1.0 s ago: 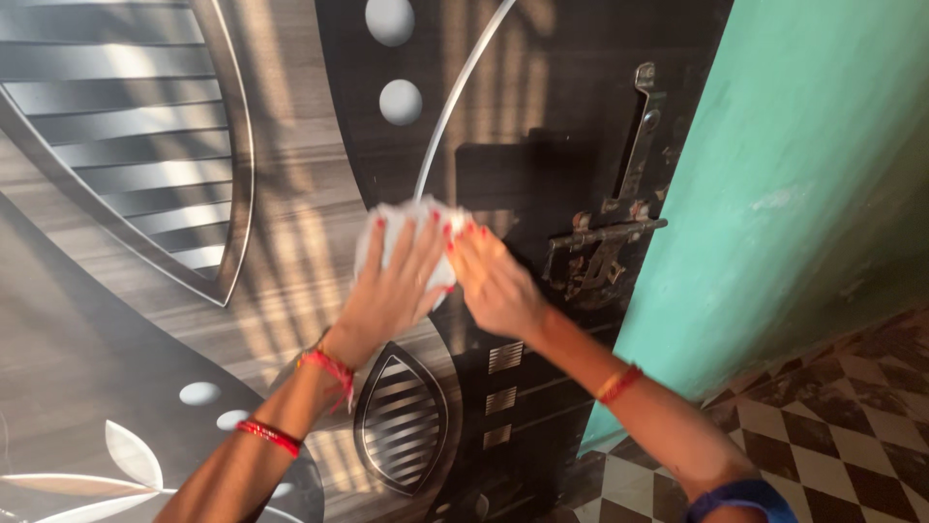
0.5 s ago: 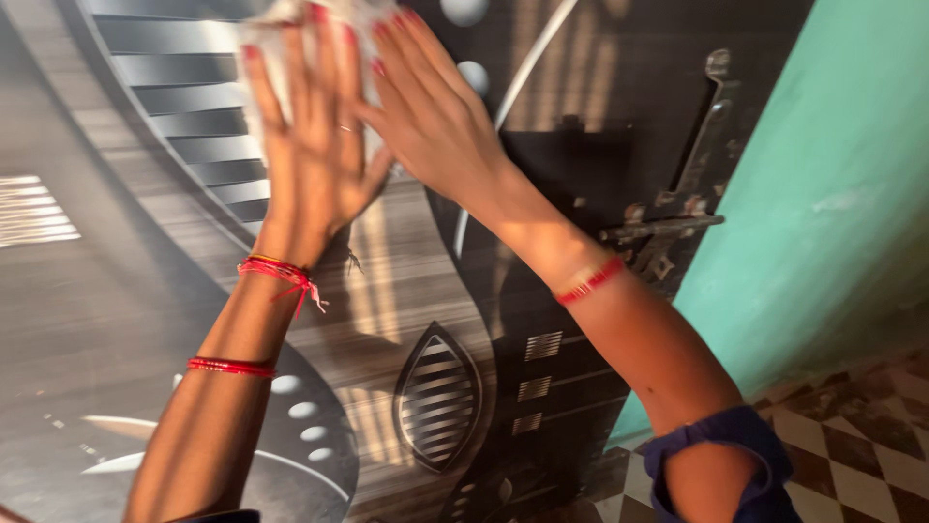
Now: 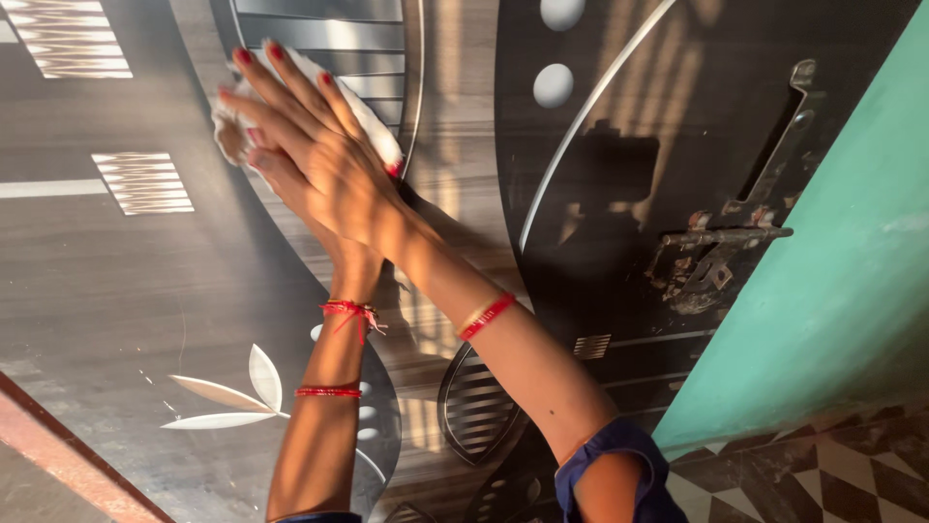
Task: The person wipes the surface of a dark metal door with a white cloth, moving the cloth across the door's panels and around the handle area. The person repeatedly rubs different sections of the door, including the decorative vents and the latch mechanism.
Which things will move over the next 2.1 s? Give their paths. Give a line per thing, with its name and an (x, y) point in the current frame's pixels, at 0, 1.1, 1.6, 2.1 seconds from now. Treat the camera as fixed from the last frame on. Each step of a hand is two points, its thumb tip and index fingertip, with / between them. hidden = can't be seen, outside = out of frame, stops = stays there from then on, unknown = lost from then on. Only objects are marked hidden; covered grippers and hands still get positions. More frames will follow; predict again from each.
white cloth: (308, 113) (450, 197) (287, 145) (466, 106)
left hand: (388, 185)/(342, 155) (377, 229)/(371, 188) (355, 228)/(324, 193) (355, 225)/(334, 192)
right hand: (261, 154)/(234, 87) (410, 217)/(390, 170) (284, 163)/(213, 128) (410, 152)/(411, 100)

